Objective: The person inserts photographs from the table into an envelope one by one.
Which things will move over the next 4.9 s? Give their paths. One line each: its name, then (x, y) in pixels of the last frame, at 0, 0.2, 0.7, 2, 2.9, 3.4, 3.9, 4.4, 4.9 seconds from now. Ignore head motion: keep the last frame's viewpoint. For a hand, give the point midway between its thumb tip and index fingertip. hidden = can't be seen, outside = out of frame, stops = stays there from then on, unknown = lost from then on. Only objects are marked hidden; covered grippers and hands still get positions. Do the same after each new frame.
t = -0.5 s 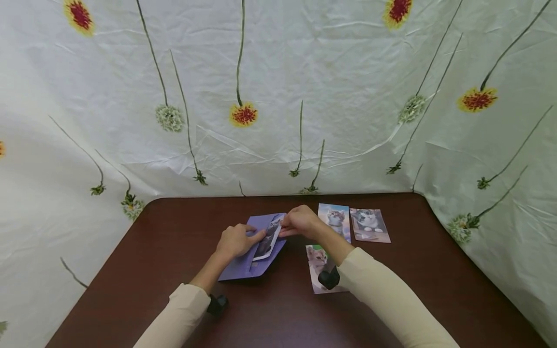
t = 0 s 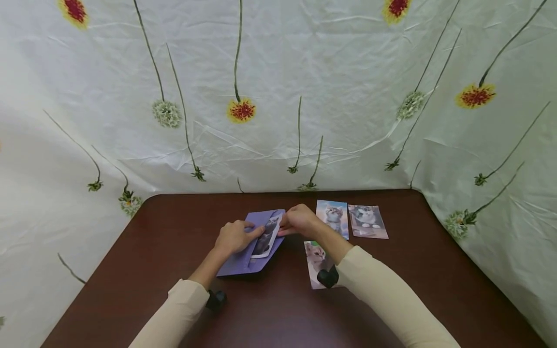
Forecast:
right hand: (268, 224) (266, 226) (263, 226) (257, 227) (257, 228) (254, 228) (261, 223) (282, 216) (310, 197)

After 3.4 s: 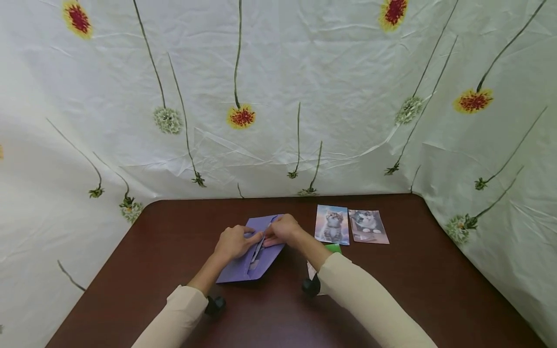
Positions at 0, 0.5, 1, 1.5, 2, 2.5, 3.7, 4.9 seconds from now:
right hand: (254, 233) (261, 228) (282, 221) (310, 201) (333, 194) (361, 193) (370, 208) unknown

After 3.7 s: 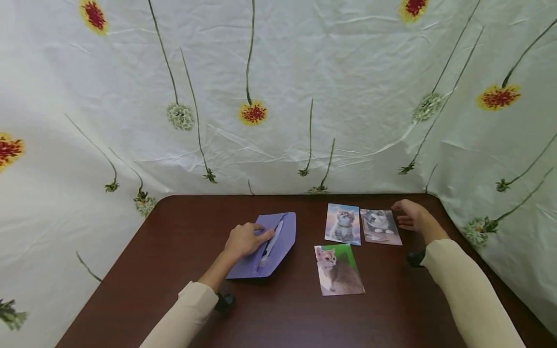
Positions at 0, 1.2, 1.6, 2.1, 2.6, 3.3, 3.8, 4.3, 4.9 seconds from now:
gray and white cat photo: (380, 226) hidden hidden (384, 233) (387, 230) (372, 223) (355, 223) (333, 225) (310, 227)

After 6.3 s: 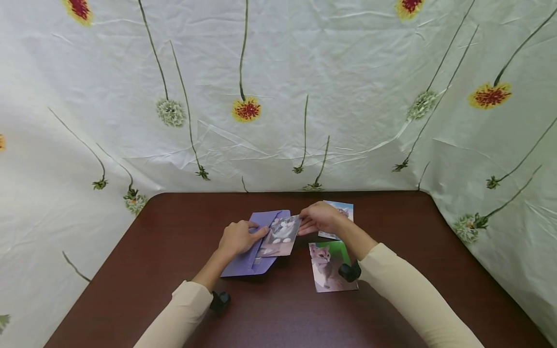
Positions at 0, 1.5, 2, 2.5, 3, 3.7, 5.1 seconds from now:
gray and white cat photo: (279, 236) (266, 242) stops
right hand: (286, 218) (264, 227) (262, 228) (261, 228) (259, 228) (260, 228) (319, 224)

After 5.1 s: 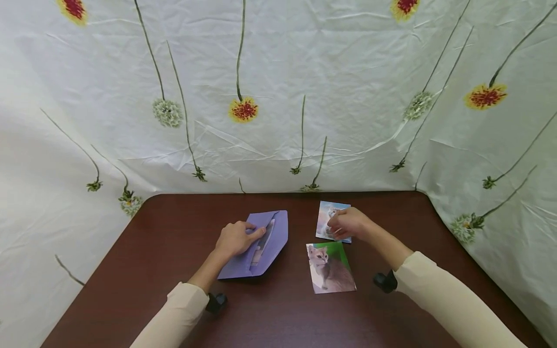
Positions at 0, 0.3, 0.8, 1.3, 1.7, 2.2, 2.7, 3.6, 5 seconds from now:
tan cat photo with green background: (331, 268) (331, 268) (331, 268) (331, 268) (331, 267) (331, 267) (330, 263) (322, 245) (287, 235)
right hand: (317, 225) (322, 230) (328, 235) (329, 239) (329, 241) (329, 244) (328, 237) (323, 228) (293, 222)

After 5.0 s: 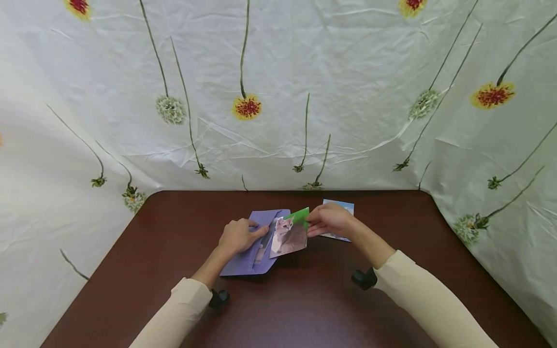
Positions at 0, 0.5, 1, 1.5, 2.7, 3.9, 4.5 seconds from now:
tan cat photo with green background: (289, 233) (281, 236) (273, 240) (270, 241) stops
right hand: (296, 220) (287, 224) (277, 226) (272, 227) (264, 229) (262, 228) (266, 224)

